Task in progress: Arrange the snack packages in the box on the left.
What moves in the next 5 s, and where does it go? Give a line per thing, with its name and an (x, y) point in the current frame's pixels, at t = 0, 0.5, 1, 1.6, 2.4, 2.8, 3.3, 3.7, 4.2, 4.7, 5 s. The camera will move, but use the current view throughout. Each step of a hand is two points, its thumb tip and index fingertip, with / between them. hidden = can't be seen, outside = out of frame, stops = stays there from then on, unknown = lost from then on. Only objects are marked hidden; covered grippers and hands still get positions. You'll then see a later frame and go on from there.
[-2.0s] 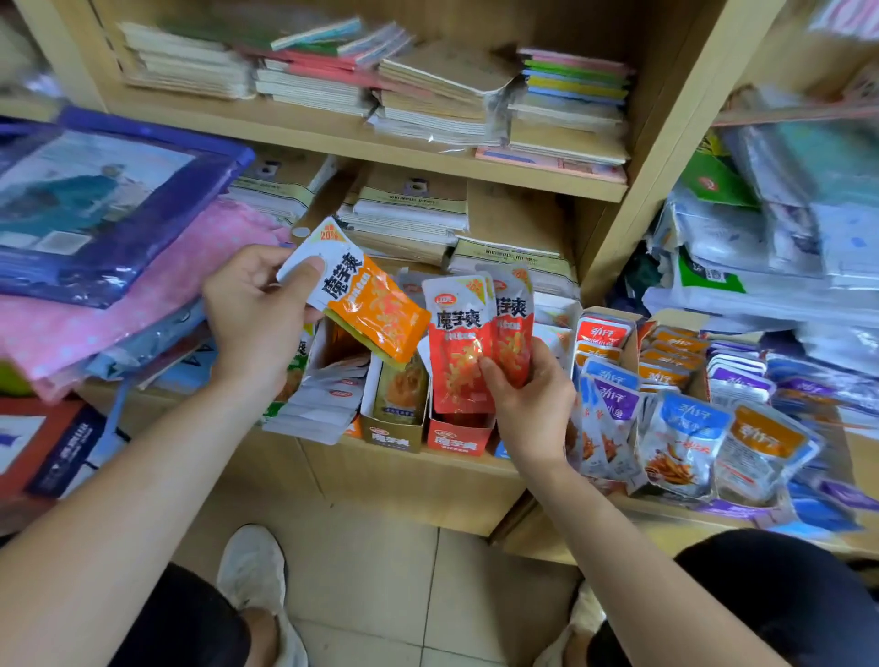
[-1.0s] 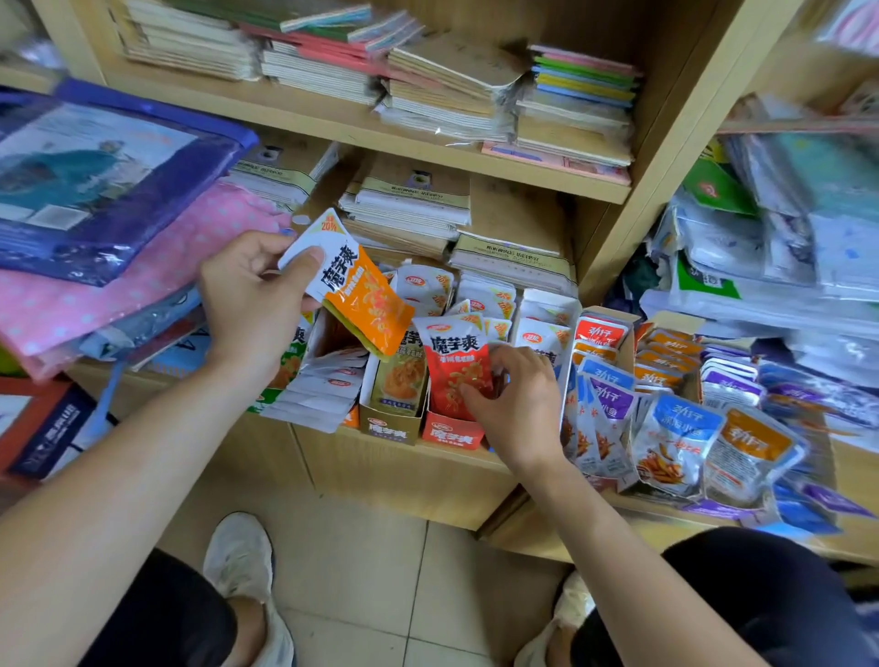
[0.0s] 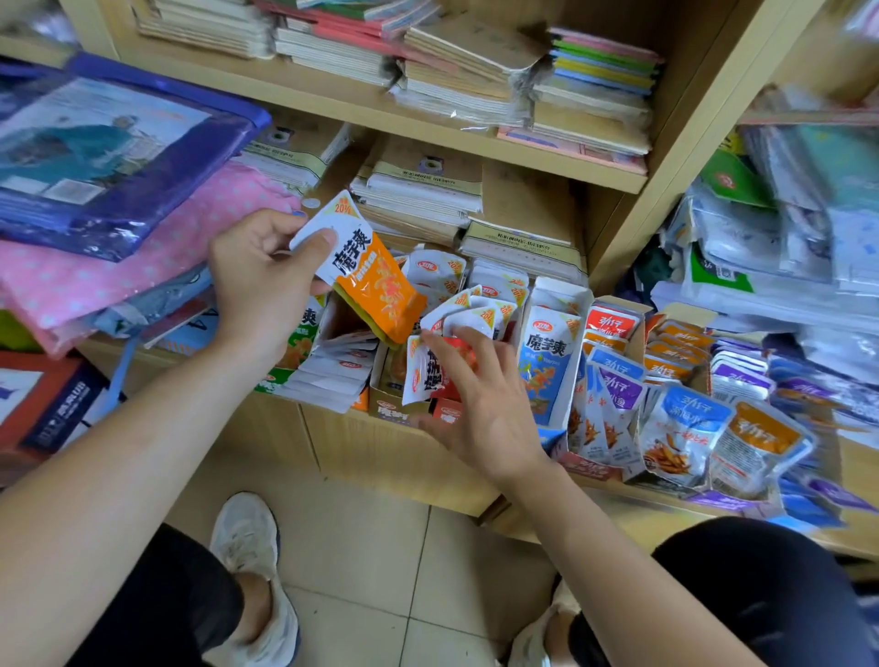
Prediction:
orange snack packet: (363, 270) (364, 271) (415, 298) (529, 287) (524, 291) (531, 272) (531, 274) (530, 274) (532, 276) (531, 278) (524, 280)
red snack packet: (437, 367) (472, 356) stops
olive-gold snack packet: hidden hidden hidden (396, 274) (412, 354) (417, 360) (407, 379) stops
left hand: (326, 228)/(316, 230) (327, 228)/(316, 229) (373, 242)/(370, 241) (362, 239)/(355, 218) (406, 332)/(433, 284) (406, 324)/(427, 303) (431, 325)/(425, 320) (439, 331)/(443, 248) (426, 291)/(432, 269) (421, 280)/(426, 286) (418, 341)/(430, 318)
right hand: (411, 417)/(430, 330) (484, 348)/(512, 308) (482, 335)/(494, 298) (516, 309)/(518, 308) (518, 312)/(523, 305) (526, 293)/(527, 289) (528, 295)/(529, 293) (526, 295)/(528, 290) (529, 295)/(529, 292) (529, 297)/(529, 292) (521, 297)/(522, 293)

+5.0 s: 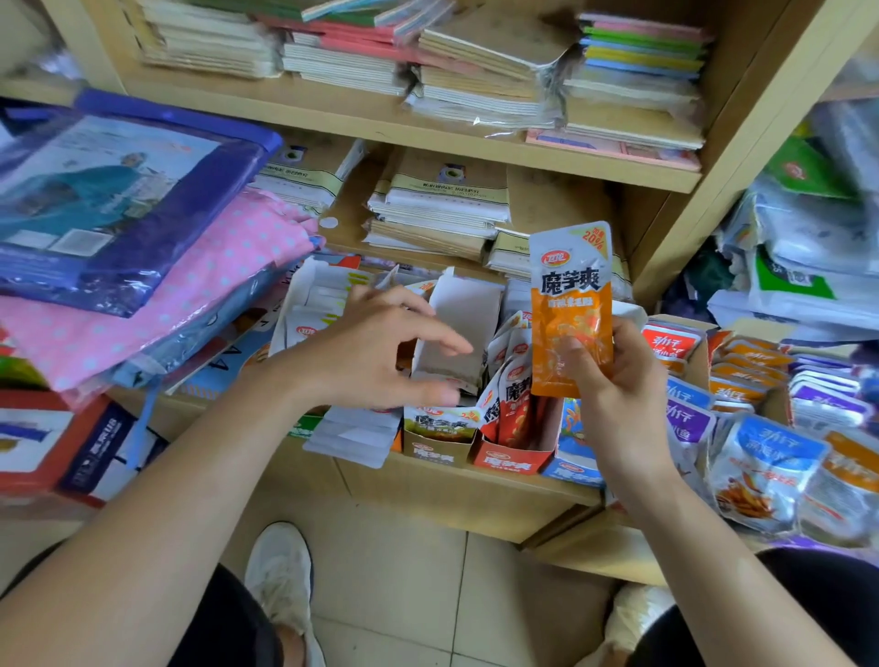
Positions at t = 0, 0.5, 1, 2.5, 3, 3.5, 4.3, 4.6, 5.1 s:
orange snack packet: (571, 309) (563, 309) (547, 305) (537, 304) (538, 303) (515, 291) (431, 240) (394, 288) (406, 290)
olive-gold snack packet: (441, 422) (441, 422) (438, 428) (433, 456) stops
left hand: (454, 385)/(466, 357) (454, 342)/(464, 346) (448, 400)/(444, 368) (440, 425)/(440, 339) (435, 393)/(435, 344) (387, 323)/(387, 295) (364, 378)/(374, 366) (362, 353)/(365, 349) (364, 339)/(364, 341)
right hand: (570, 331)/(569, 323) (562, 331)/(561, 324) (546, 329)/(549, 323) (539, 328)/(540, 323) (539, 327)/(539, 322) (495, 323)/(502, 307) (432, 256)/(431, 256) (420, 275)/(410, 271) (417, 237)/(425, 202)

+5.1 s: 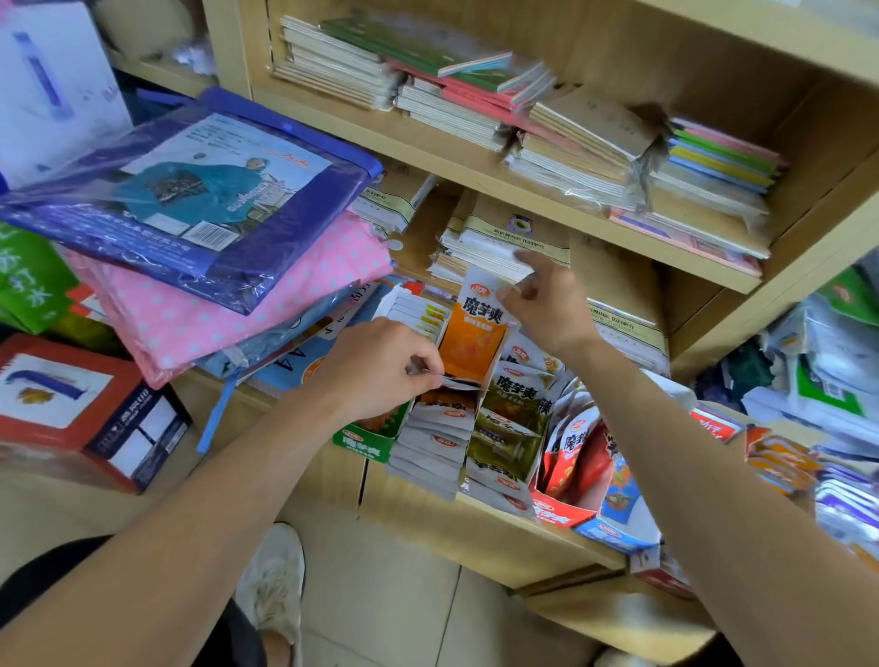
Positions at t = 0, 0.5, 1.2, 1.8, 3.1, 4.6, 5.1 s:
olive-gold snack packet: (499, 496) (499, 496) (505, 436) (501, 439) hidden hidden hidden
red snack packet: hidden (449, 371) (441, 413) (433, 438) hidden hidden hidden
left hand: (445, 374)/(444, 375) (451, 365)/(450, 351) (445, 381)/(443, 377) (410, 421)/(421, 427) (379, 406)/(360, 417) (369, 395)/(353, 379) (359, 395)/(345, 388)
right hand: (502, 287)/(512, 256) (494, 354)/(488, 331) (520, 408)/(504, 365) (487, 392)/(491, 388) (399, 370)/(424, 342) (414, 352)/(412, 329) (416, 379)/(403, 375)

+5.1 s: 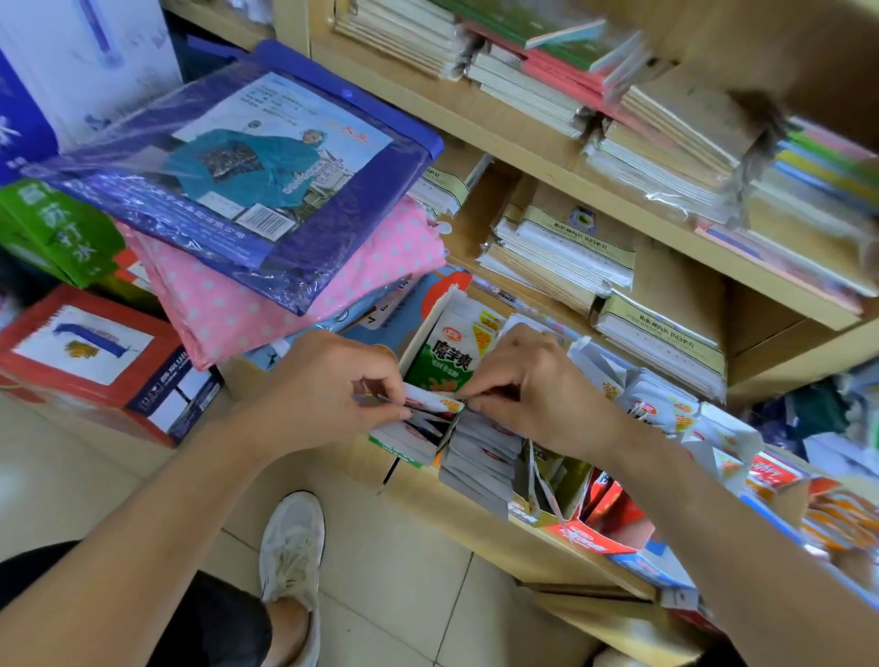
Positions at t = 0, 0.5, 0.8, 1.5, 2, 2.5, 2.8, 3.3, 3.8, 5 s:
blue snack packet: hidden hidden hidden (414, 396) (438, 347) (572, 339) (585, 367) (591, 470) (703, 474) hidden
red snack packet: hidden hidden hidden hidden (473, 276) (633, 303) (649, 325) (650, 374) (853, 504) (754, 532)
red snack packet: hidden hidden hidden hidden (498, 277) (670, 295) (688, 324) (693, 428) outside (812, 563)
green snack packet: hidden hidden hidden hidden hidden (414, 391) (399, 376) (404, 391) stops
left hand: (410, 412)/(397, 403) (409, 418)/(416, 409) (405, 419)/(411, 414) (407, 358)/(390, 368) (418, 355)/(388, 306) (393, 360)/(411, 349) (387, 360)/(394, 320) (608, 488)/(609, 397) (695, 439)/(672, 458) (756, 544)/(751, 495)
right hand: (468, 396)/(456, 391) (466, 350)/(466, 317) (448, 393)/(436, 359) (488, 380)/(466, 331) (466, 339)/(472, 331) (606, 338)/(611, 340) (622, 370)/(622, 366) (630, 465)/(636, 451) (864, 530)/(868, 536) (790, 583)/(775, 548)

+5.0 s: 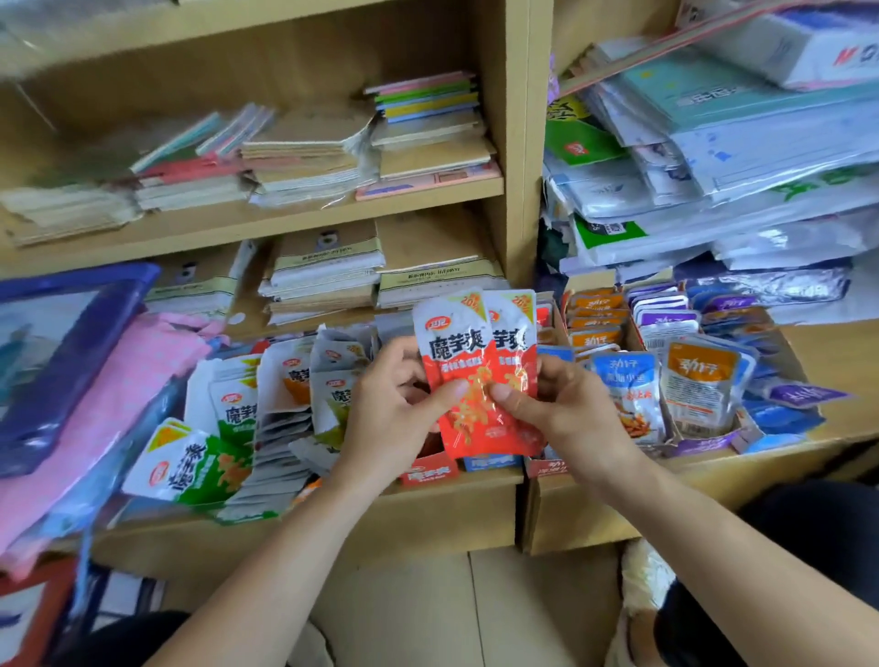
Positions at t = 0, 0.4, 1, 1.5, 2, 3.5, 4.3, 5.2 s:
red snack packet: (461, 374) (320, 347) (405, 409) (404, 401) (392, 402) hidden hidden hidden
red snack packet: (514, 364) (508, 344) (462, 355) (434, 389) (443, 385) hidden hidden hidden
left hand: (464, 381)/(440, 351) (327, 349)/(317, 350) (394, 396)/(373, 425) (391, 405)/(387, 430) (378, 383)/(382, 400) (354, 412)/(345, 358) (377, 385)/(381, 344) (391, 346)/(400, 316)
right hand: (499, 391)/(498, 373) (507, 356)/(507, 348) (451, 382)/(469, 373) (424, 416)/(444, 412) (437, 401)/(449, 389) (388, 410)/(398, 403) (401, 424)/(406, 401) (422, 411)/(433, 395)

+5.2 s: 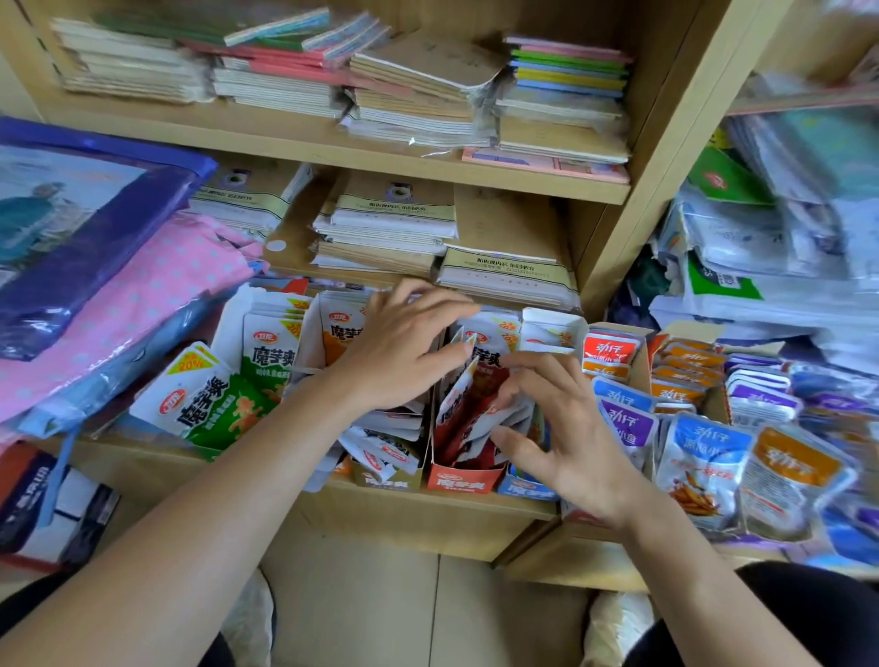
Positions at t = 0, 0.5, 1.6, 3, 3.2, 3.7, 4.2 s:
red snack packet: hidden hidden hidden hidden (310, 399) (310, 366) (310, 383)
left hand: (472, 340)/(482, 306) (453, 365)/(463, 357) (473, 365)/(480, 354) (302, 430)/(318, 399) (306, 406)/(307, 387) (275, 329)/(289, 324) (304, 381)/(311, 343)
right hand: (493, 425)/(503, 409) (485, 443)/(500, 416) (491, 454)/(506, 420) (383, 403)/(379, 397) (380, 399)/(354, 372) (354, 376)/(329, 332) (359, 377)/(350, 336)

